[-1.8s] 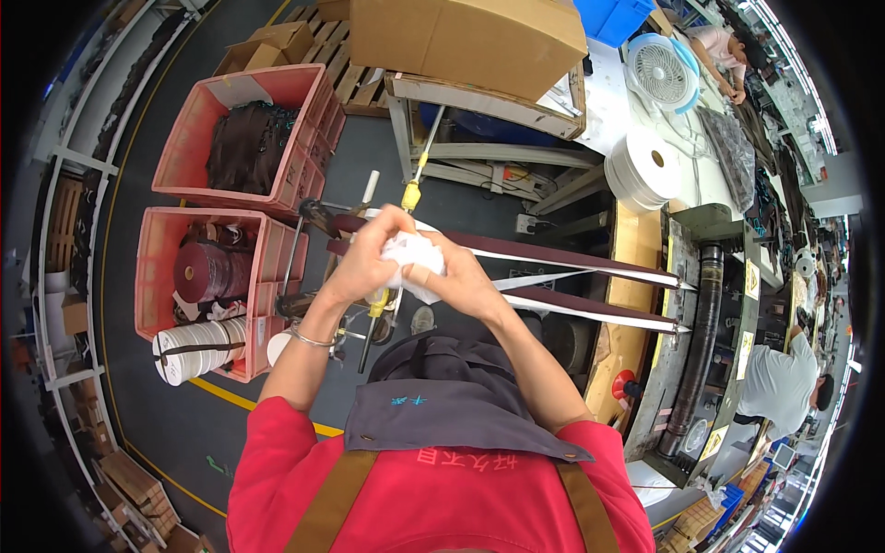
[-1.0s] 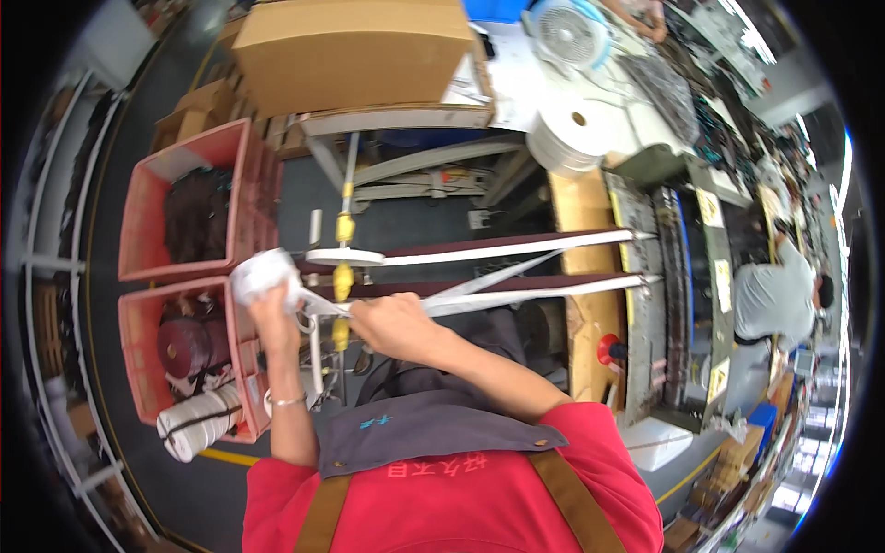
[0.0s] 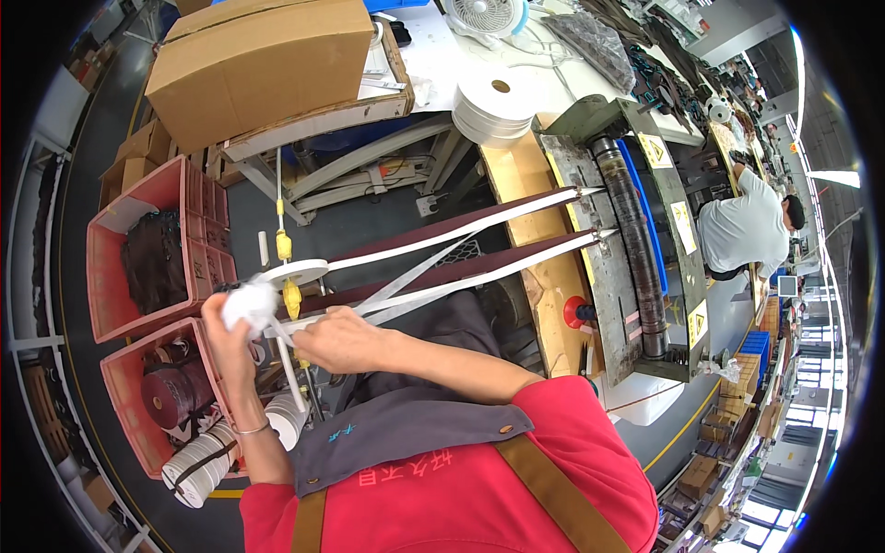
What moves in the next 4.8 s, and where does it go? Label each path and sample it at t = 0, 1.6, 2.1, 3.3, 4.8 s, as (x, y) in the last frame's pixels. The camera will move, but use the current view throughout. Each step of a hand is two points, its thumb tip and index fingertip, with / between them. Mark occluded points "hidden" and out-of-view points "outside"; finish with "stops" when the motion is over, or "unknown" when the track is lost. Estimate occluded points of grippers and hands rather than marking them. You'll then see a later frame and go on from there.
ball of wound white backing tape: (250, 307) (303, 339) (260, 309) (288, 294) (250, 279)
left hand: (245, 319)/(233, 294) (278, 331)/(285, 306) (245, 311)/(246, 292) (270, 301)/(283, 268) (239, 295)/(244, 273)
right hand: (301, 357)/(309, 343) (306, 316)/(315, 309) (310, 324)/(314, 318) (332, 287)/(325, 253) (321, 311)/(329, 302)

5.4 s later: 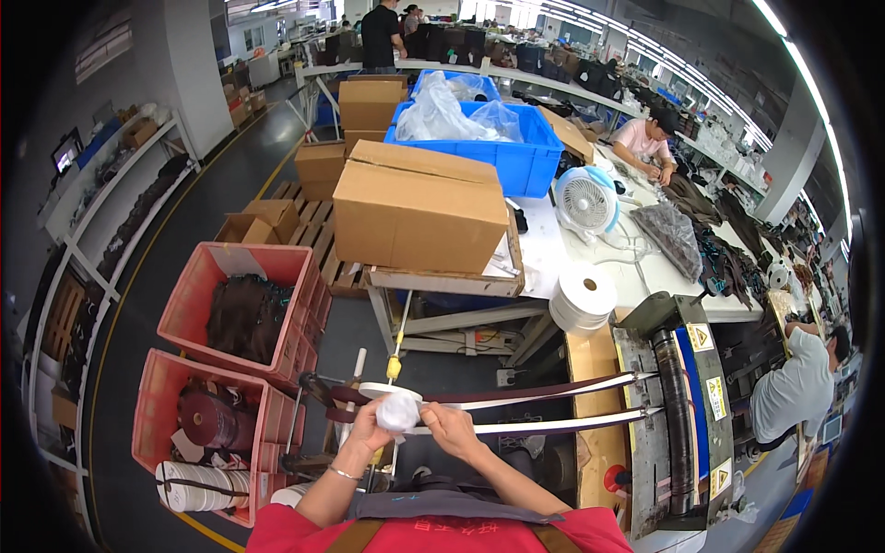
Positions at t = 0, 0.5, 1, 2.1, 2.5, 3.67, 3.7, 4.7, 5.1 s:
ball of wound white backing tape: (397, 412) (411, 425) (396, 413) (374, 384) (420, 437) (407, 423) (408, 430) (370, 387) (353, 382)
left hand: (385, 397)/(400, 392) (406, 404)/(417, 406) (379, 409)/(400, 397) (369, 381)/(370, 366) (420, 433)/(423, 409) (400, 413)/(406, 400) (406, 423)/(415, 411) (361, 395)/(371, 368) (345, 394)/(353, 364)
right hand: (424, 412)/(424, 411) (409, 409)/(418, 407) (426, 397)/(423, 396) (427, 416)/(431, 411) (418, 406)/(426, 403) (403, 416)/(415, 416) (401, 414)/(413, 414) (431, 412)/(434, 399) (430, 414)/(433, 405)

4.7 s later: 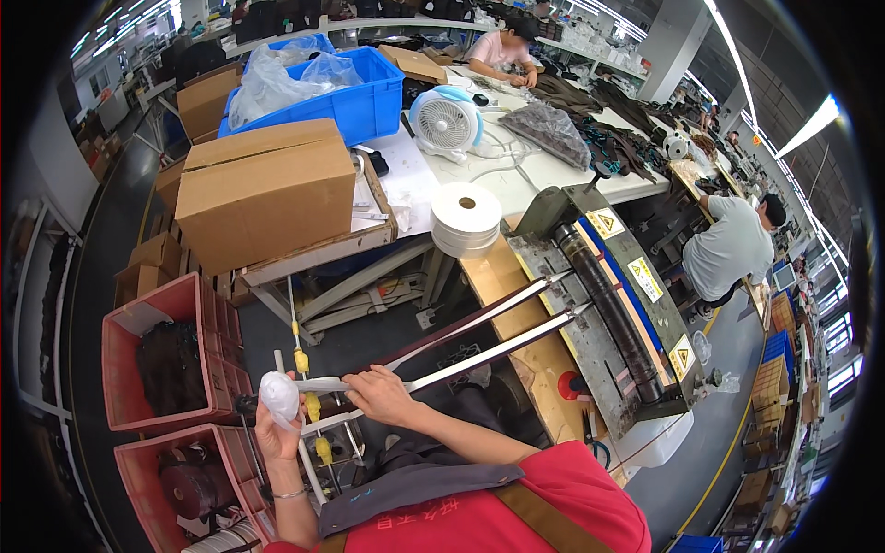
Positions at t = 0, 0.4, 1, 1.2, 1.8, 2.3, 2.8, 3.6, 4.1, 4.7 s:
ball of wound white backing tape: (279, 397) (263, 398) (257, 392) (306, 408) (267, 388) (349, 439) (269, 388) (292, 393) (283, 408) (256, 403)
left hand: (273, 409)/(273, 376) (260, 414)/(257, 380) (261, 404)/(247, 378) (303, 414)/(294, 390) (265, 398)/(251, 377) (337, 438)/(342, 418) (266, 396)/(256, 380) (287, 396)/(274, 380) (265, 417)/(282, 395) (248, 420)/(244, 393)
right hand: (351, 394)/(349, 379) (352, 396)/(351, 385) (347, 403)/(350, 396) (332, 422)/(342, 418) (337, 415)/(349, 410) (329, 419)/(346, 416) (340, 414)/(357, 412) (339, 415)/(351, 411) (348, 402)/(357, 402) (351, 409)/(352, 402)

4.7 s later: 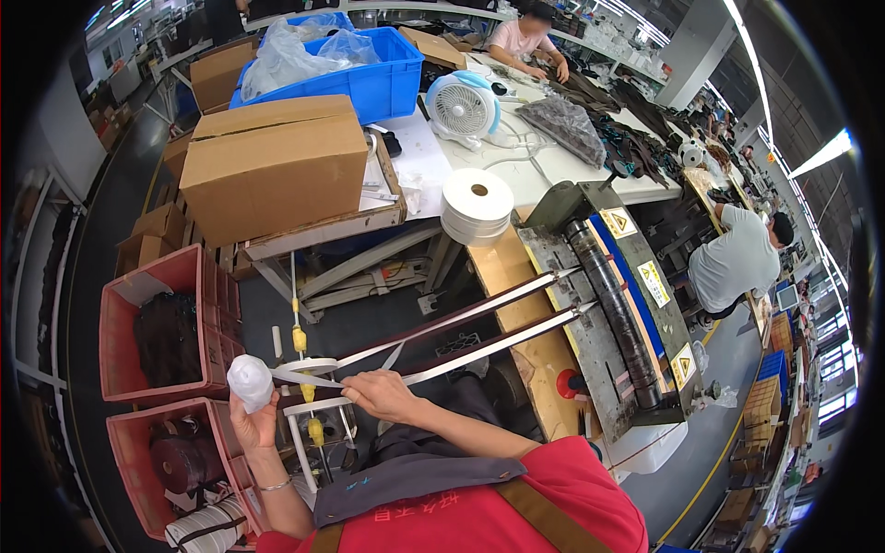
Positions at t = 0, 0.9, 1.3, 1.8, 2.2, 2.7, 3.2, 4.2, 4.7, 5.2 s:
ball of wound white backing tape: (250, 380) (216, 381) (322, 416) (239, 382) (232, 380) (317, 410) (359, 436) (346, 414) (332, 390) (360, 416)
left hand: (242, 397)/(239, 369) (213, 400)/(207, 364) (314, 421)/(312, 396) (228, 401)/(234, 369) (231, 391)/(210, 372) (296, 415)/(303, 379) (344, 428)/(351, 404) (331, 406)/(343, 387) (331, 396)/(333, 383) (355, 420)/(356, 395)
right hand: (347, 392)/(348, 384) (353, 395)/(349, 386) (346, 389)/(350, 388) (353, 397)/(356, 391) (351, 407)/(359, 402) (348, 381)/(360, 385) (327, 408)/(339, 405) (340, 372)/(352, 380) (318, 410)/(331, 402) (327, 385)/(323, 371)

